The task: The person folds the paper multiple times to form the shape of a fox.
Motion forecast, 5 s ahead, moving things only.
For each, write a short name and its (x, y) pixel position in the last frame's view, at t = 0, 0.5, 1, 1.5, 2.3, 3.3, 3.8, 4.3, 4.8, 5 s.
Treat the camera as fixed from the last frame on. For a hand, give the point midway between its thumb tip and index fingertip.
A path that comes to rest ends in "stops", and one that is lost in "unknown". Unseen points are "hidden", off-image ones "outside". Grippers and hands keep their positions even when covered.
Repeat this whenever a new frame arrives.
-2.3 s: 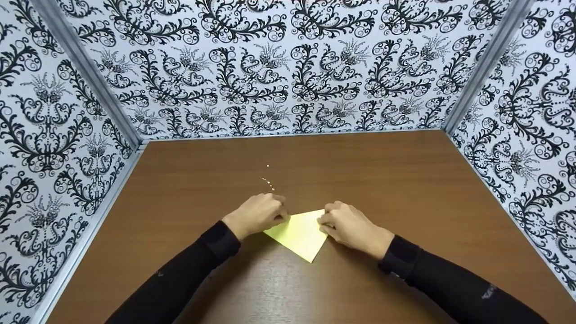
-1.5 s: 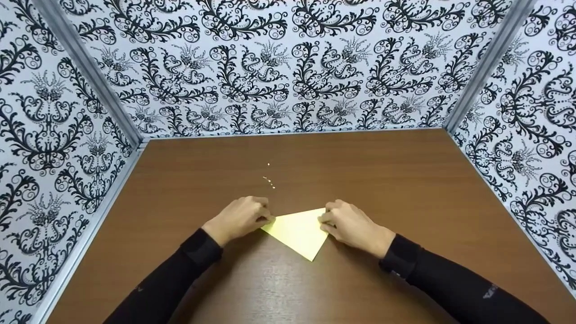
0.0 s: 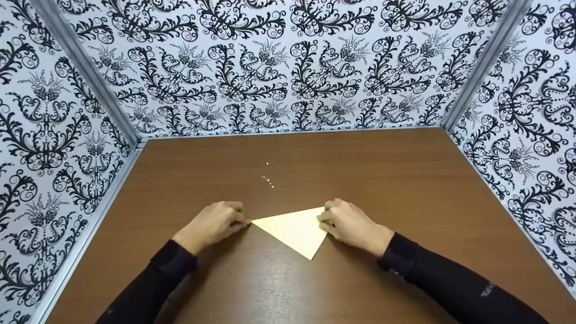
left hand: (247, 228) (250, 226) (261, 224) (284, 230) (295, 235) (299, 229) stops
right hand: (322, 228) (322, 226) (321, 227) (322, 228) (322, 228) (320, 232) (314, 250) (314, 251) (317, 248) (317, 248)

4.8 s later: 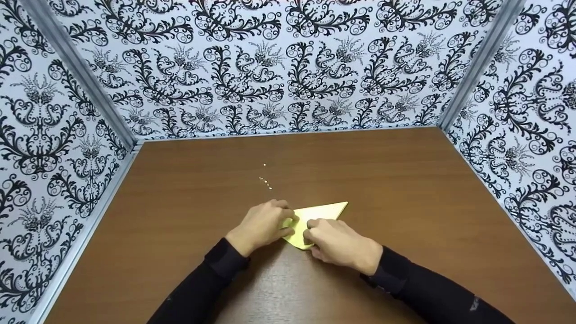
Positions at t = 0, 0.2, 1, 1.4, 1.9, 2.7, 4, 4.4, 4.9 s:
right hand: (315, 249) (315, 249) (310, 236) (308, 237) (305, 234) (304, 220) (303, 213) stops

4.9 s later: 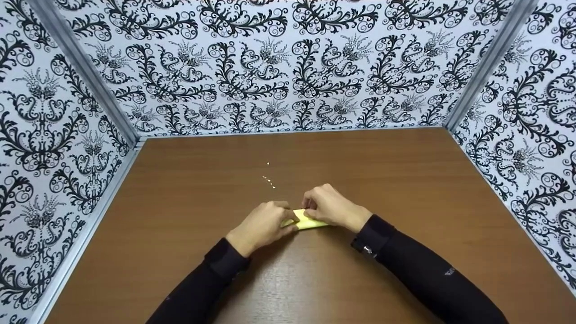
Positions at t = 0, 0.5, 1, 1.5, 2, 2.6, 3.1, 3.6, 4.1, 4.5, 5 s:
left hand: (300, 227) (300, 228) (300, 228) (299, 229) (300, 227) (302, 229) (303, 230) (303, 231) (303, 232) (299, 233) (288, 236)

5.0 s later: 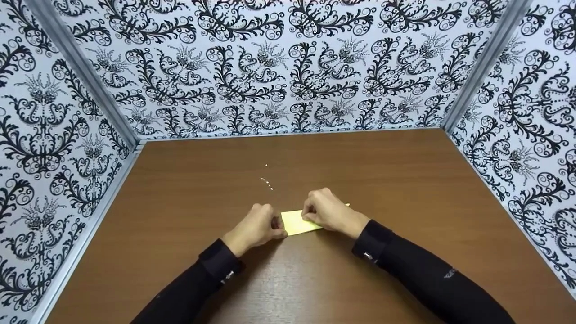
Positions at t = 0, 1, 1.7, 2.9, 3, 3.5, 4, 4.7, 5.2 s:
right hand: (306, 220) (306, 219) (308, 220) (302, 232) (302, 232) (302, 233) (303, 233) (311, 232) (318, 231)

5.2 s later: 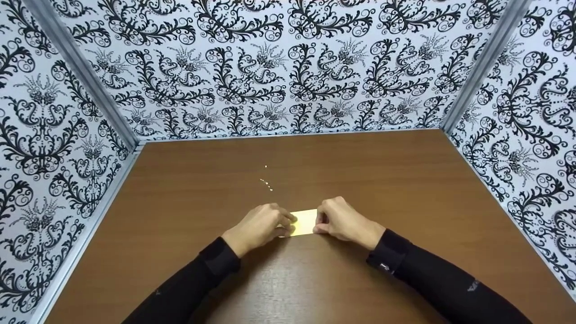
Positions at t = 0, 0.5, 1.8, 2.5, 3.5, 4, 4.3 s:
left hand: (293, 237) (293, 236) (293, 236) (295, 235) (300, 232) (302, 221) (303, 221)
right hand: (317, 232) (323, 232) (332, 231) (332, 230) (324, 227) stops

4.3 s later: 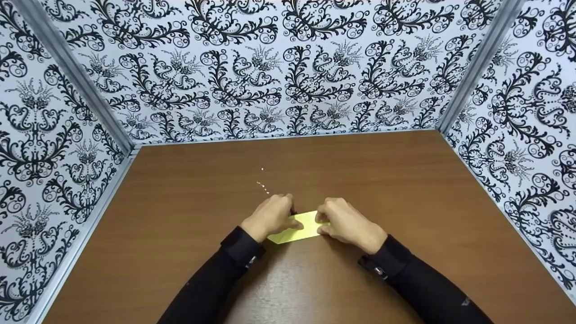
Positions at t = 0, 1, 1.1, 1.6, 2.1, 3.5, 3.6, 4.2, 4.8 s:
yellow origami paper: (302, 226) (305, 182) (306, 182) (305, 187) (304, 188) (295, 182) (295, 182) (290, 180) (297, 195)
left hand: (300, 223) (295, 188) (297, 189) (302, 197) (307, 194) (299, 184) (298, 184) (294, 180) (298, 196)
right hand: (321, 230) (324, 190) (323, 190) (322, 190) (319, 186) (306, 208) (306, 208) (313, 205) (325, 178)

